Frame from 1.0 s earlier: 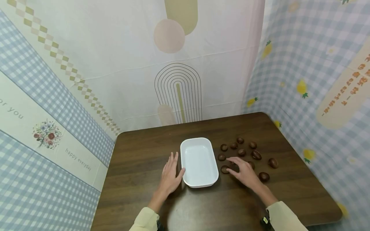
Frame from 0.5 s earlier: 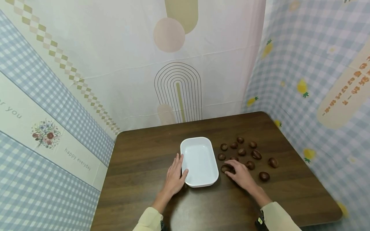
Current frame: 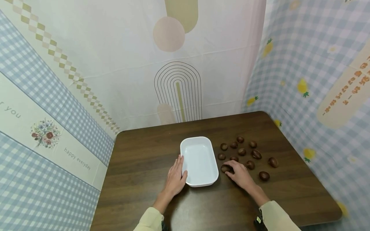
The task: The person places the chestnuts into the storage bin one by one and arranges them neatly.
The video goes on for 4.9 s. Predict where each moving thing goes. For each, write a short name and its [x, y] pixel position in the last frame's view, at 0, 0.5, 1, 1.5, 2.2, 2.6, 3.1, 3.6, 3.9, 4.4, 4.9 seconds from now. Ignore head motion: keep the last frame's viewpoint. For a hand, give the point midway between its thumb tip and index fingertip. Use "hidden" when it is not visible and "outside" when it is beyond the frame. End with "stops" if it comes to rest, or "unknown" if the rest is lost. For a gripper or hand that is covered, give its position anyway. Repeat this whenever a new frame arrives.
brown chestnut: [225, 169] [225, 168] [225, 168] [223, 157] [210, 153] [203, 157] [196, 166] [193, 176] [193, 177] stops
right hand: [226, 168] [226, 168] [226, 167] [224, 157] [210, 153] [204, 157] [197, 166] [194, 175] [194, 177] [193, 179] [193, 173]

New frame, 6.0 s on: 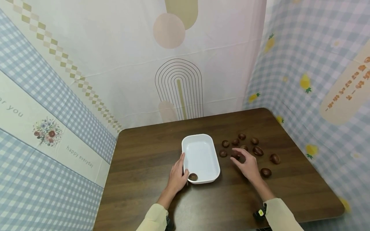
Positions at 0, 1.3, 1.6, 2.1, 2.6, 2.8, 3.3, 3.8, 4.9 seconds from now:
brown chestnut: [246, 171] [246, 171] [246, 171] [245, 171] [244, 169] [242, 165] [231, 154] [215, 149] [193, 159]
right hand: [233, 154] [245, 169] [245, 170] [246, 170] [244, 168] [242, 164] [231, 154] [215, 149] [193, 158]

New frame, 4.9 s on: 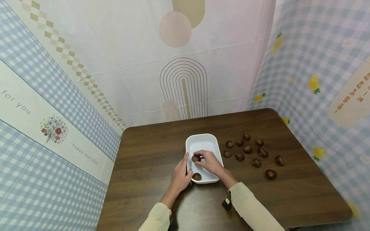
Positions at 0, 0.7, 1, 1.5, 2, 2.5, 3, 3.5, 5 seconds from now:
brown chestnut: [196, 158] [194, 165] [194, 166] stops
right hand: [196, 158] [195, 165] [194, 166] [194, 167] [195, 161] [204, 150] [224, 143] [226, 147] [225, 155]

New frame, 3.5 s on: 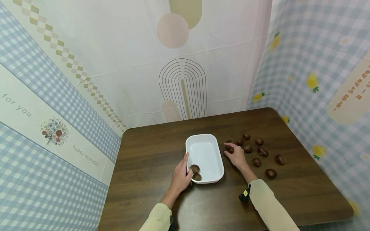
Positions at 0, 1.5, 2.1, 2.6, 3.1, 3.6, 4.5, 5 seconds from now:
brown chestnut: hidden [227, 155] [229, 152] [223, 142] [210, 142] [200, 149] [195, 160] [194, 161]
right hand: [226, 147] [225, 155] [228, 151] [221, 141] [211, 141] [201, 148] [194, 158] [194, 159]

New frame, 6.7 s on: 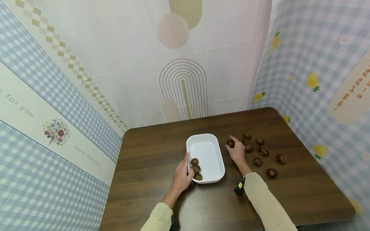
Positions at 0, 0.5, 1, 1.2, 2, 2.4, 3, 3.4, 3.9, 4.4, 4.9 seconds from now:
brown chestnut: [230, 143] [231, 143] [229, 146] [229, 148] [229, 149] [228, 145] [220, 137] [212, 138] [203, 142] [199, 146] [198, 150]
right hand: [229, 140] [231, 141] [230, 145] [229, 147] [229, 148] [227, 145] [221, 137] [213, 138] [203, 142] [200, 146] [198, 150]

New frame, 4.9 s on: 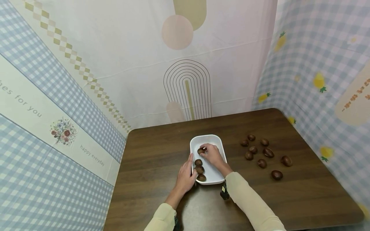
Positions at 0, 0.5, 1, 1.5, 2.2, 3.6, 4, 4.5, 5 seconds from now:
brown chestnut: [249, 155] [249, 155] [249, 155] [249, 155] hidden [245, 158] [245, 157] [241, 153] [230, 145]
right hand: [201, 151] [200, 154] [200, 154] [203, 151] [233, 144] [244, 155] [244, 156] [240, 151] [229, 143]

